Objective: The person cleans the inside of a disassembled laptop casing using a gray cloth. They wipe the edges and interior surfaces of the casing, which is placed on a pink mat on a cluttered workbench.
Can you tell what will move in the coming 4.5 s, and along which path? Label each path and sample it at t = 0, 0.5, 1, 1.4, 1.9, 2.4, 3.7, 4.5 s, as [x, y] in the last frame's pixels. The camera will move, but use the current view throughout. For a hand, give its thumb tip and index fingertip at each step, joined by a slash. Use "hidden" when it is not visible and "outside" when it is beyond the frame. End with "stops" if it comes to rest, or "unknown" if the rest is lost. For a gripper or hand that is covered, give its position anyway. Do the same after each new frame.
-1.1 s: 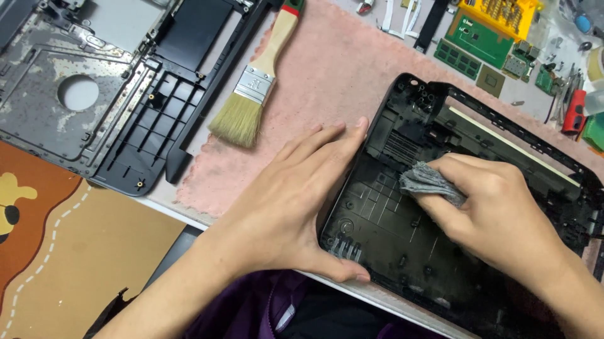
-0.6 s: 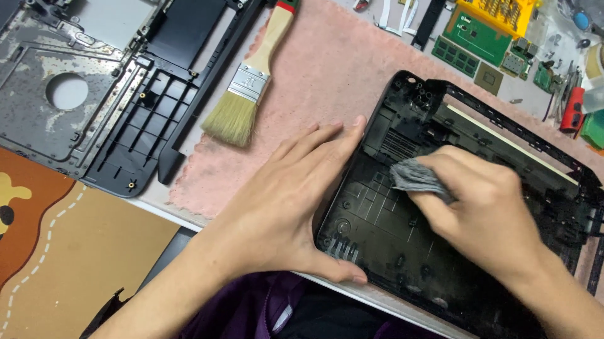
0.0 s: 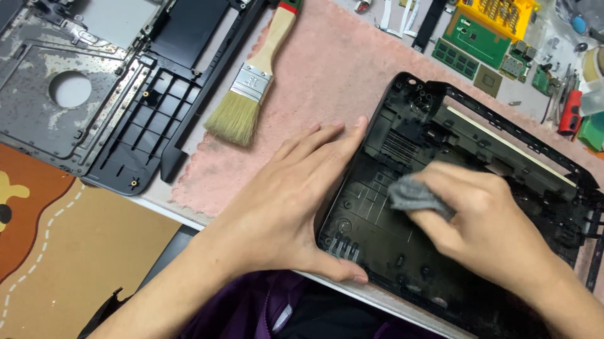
gray cleaning cloth: [415, 196] [419, 182] [408, 182] [412, 193] [480, 166] [405, 176] [407, 182] [411, 197]
left hand: [366, 289]/[363, 123] [367, 287]/[364, 122] [366, 287]/[363, 121] [366, 289]/[365, 121] [366, 285]/[368, 124] [370, 284]/[374, 120] [366, 287]/[366, 121] [367, 287]/[366, 119]
right hand: [407, 201]/[403, 194] [408, 190]/[407, 181] [404, 188]/[399, 178] [406, 202]/[402, 190] [448, 162]/[453, 169] [399, 180]/[398, 168] [405, 194]/[403, 179] [401, 211]/[400, 191]

